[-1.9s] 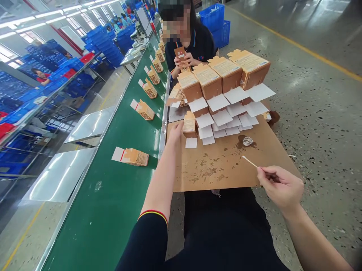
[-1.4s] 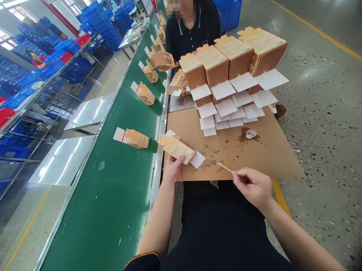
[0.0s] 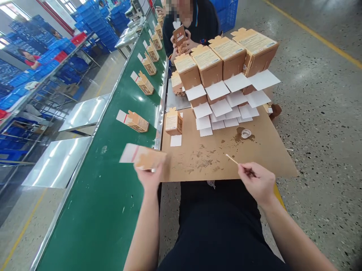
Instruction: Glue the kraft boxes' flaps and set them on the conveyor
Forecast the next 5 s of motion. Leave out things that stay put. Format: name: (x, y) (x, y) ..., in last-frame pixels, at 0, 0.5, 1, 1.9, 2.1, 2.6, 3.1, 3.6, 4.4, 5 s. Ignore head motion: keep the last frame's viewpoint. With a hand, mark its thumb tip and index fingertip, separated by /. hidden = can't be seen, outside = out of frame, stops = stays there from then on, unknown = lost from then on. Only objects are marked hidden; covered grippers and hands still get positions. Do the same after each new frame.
glue swab: (233, 160) (256, 136) (255, 135) (207, 163) (216, 160) (222, 165) (229, 157) (236, 157) (201, 175) (205, 171)
kraft box: (147, 157) (143, 90) stops
kraft box: (174, 122) (174, 122) (172, 123) (179, 146) (185, 153) (180, 155) (136, 120) stops
kraft box: hidden hidden hidden hidden (179, 115) (179, 115) (179, 115) (181, 116) (176, 151) (180, 153)
left hand: (164, 160)/(145, 157) (131, 165)/(111, 169) (172, 129)/(170, 128) (192, 155)/(179, 150) (197, 162)/(180, 155) (187, 161)/(169, 158) unknown
right hand: (239, 164)/(238, 170) (259, 138)/(261, 145) (255, 136)/(261, 144) (213, 167)/(213, 173) (222, 164)/(221, 171) (230, 168)/(229, 175) (236, 161)/(236, 168) (244, 162)/(243, 169) (208, 176)/(209, 185) (211, 174)/(213, 185)

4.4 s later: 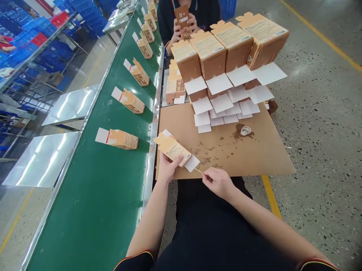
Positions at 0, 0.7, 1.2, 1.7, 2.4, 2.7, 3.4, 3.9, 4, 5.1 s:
glue swab: (199, 172) (203, 168) (220, 167) (223, 163) (240, 156) (246, 154) (250, 133) (198, 163) (203, 158) (221, 155)
kraft box: (174, 149) (178, 152) (186, 162) (126, 157) (128, 127) stops
kraft box: hidden (177, 106) (177, 106) (177, 106) (177, 106) (172, 111) (180, 144) (180, 142) (180, 143) (114, 171)
left hand: (184, 156)/(172, 147) (189, 161)/(175, 150) (193, 167)/(176, 158) (147, 156)/(124, 154) (161, 112)/(161, 116) (175, 121)/(172, 118) (190, 153)/(177, 144) (191, 153)/(177, 144) (192, 153)/(177, 143) (134, 170)/(110, 173)
right hand: (206, 173)/(207, 182) (209, 171)/(211, 181) (228, 172)/(227, 180) (231, 167)/(230, 174) (247, 161)/(247, 167) (254, 160)/(252, 166) (251, 137)/(252, 143) (203, 165)/(205, 173) (208, 161)/(209, 168) (228, 159)/(229, 165)

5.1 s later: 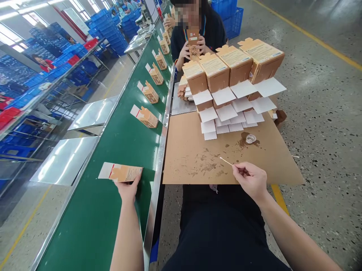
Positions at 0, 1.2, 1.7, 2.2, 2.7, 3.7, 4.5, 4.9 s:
glue swab: (227, 162) (262, 153) (253, 141) (202, 167) (209, 160) (224, 159) (255, 158) (259, 157)
kraft box: (124, 173) (149, 88) stops
kraft box: hidden hidden (172, 147) (182, 147) (182, 148) (128, 167) (144, 120) (144, 120)
kraft box: (195, 77) (195, 77) (195, 77) (195, 77) (195, 77) (195, 77) (193, 78) (164, 85)
right hand: (234, 166)/(234, 172) (269, 160)/(267, 164) (255, 143)/(260, 150) (209, 170)/(210, 177) (215, 163)/(215, 170) (231, 162)/(231, 170) (263, 165)/(259, 171) (266, 165)/(263, 170)

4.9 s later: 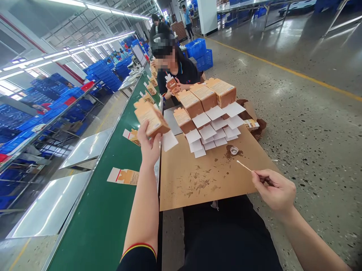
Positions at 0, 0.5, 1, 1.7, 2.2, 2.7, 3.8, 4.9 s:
glue swab: (245, 166) (210, 183) (196, 191) (212, 180) (216, 176) (221, 170) (248, 171) (191, 186)
kraft box: (152, 119) (168, 176) (171, 174) (177, 180) (124, 193) (125, 189) (123, 171) (163, 180)
left hand: (161, 136)/(150, 123) (180, 185)/(168, 175) (183, 184)/(175, 178) (188, 191)/(178, 184) (143, 194)/(125, 197) (141, 193)/(126, 194) (128, 166)/(119, 170) (177, 181)/(169, 178)
right hand: (252, 173)/(251, 178) (218, 184)/(219, 190) (202, 191)/(206, 199) (219, 183)/(219, 190) (221, 178)/(223, 186) (228, 173)/(230, 178) (254, 179)/(258, 180) (197, 189)/(202, 197)

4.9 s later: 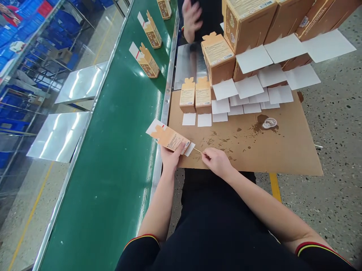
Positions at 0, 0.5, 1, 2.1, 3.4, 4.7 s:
glue swab: (198, 151) (218, 154) (224, 154) (240, 155) (224, 158) (270, 127)
kraft box: (170, 139) (185, 144) (131, 146) (155, 50) stops
kraft box: (188, 96) (188, 96) (188, 96) (170, 123) (190, 148) (134, 112)
kraft box: hidden hidden hidden (190, 39) (190, 39) (176, 108)
left hand: (184, 143)/(175, 137) (188, 149)/(173, 141) (149, 140)/(123, 139) (172, 130)/(168, 124) (195, 155)/(176, 146) (170, 114)/(170, 116)
right hand: (204, 154)/(207, 162) (226, 159)/(225, 166) (232, 159)/(230, 167) (249, 161)/(248, 169) (232, 164)/(231, 173) (272, 129)/(275, 138)

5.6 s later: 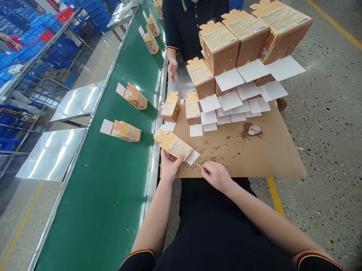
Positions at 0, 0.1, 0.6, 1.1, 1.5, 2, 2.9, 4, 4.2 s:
glue swab: (198, 165) (201, 161) (219, 160) (219, 161) (233, 156) (257, 144) (203, 166) (222, 161) (222, 158)
kraft box: (174, 145) (175, 146) (188, 153) (127, 158) (126, 148) stops
kraft box: (171, 107) (171, 107) (171, 107) (171, 107) (171, 107) (169, 112) (180, 144) (139, 150) (125, 155)
left hand: (184, 154)/(171, 144) (186, 155)/(171, 145) (192, 161)/(181, 152) (144, 155)/(124, 155) (146, 161)/(134, 161) (167, 116)/(163, 117) (189, 153)/(178, 145) (156, 152)/(133, 154) (140, 154)/(118, 156)
right hand: (204, 167)/(207, 175) (208, 164)/(209, 172) (227, 165)/(226, 173) (227, 165)/(226, 173) (241, 161)/(240, 167) (264, 151)/(262, 156) (208, 168)/(210, 176) (230, 166)/(229, 173) (230, 162)/(229, 170)

